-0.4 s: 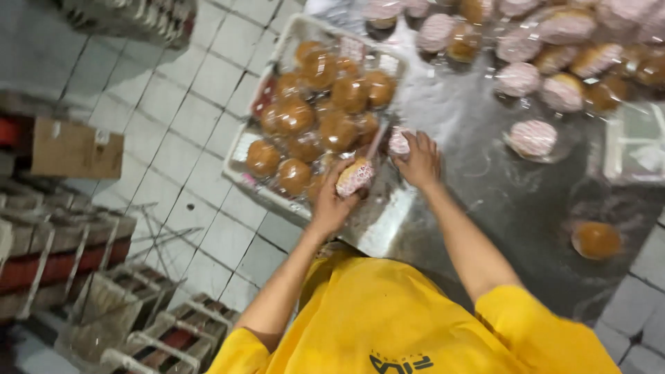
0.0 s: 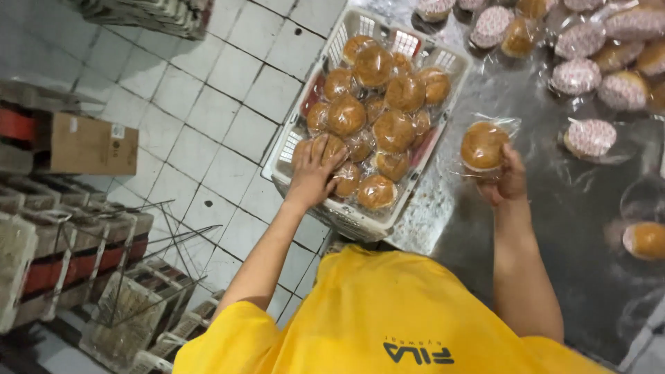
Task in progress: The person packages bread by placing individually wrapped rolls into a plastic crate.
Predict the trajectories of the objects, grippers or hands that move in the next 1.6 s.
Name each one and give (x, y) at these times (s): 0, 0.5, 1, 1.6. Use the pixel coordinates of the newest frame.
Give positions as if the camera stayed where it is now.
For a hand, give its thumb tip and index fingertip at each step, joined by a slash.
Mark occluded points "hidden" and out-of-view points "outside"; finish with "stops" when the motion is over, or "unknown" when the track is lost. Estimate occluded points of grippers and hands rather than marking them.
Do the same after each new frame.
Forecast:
wrapped bread roll in patterned paper cup: (484, 146) (365, 169) stops
large clear plastic sheet: (338, 219) (338, 219) (337, 229) (230, 260)
left hand: (337, 183)/(346, 153) (322, 175)/(329, 149) (323, 218)/(328, 209) (395, 314)/(403, 309)
right hand: (495, 146)/(479, 136) (366, 178)/(395, 156) (374, 233)/(380, 234) (370, 223)/(369, 229)

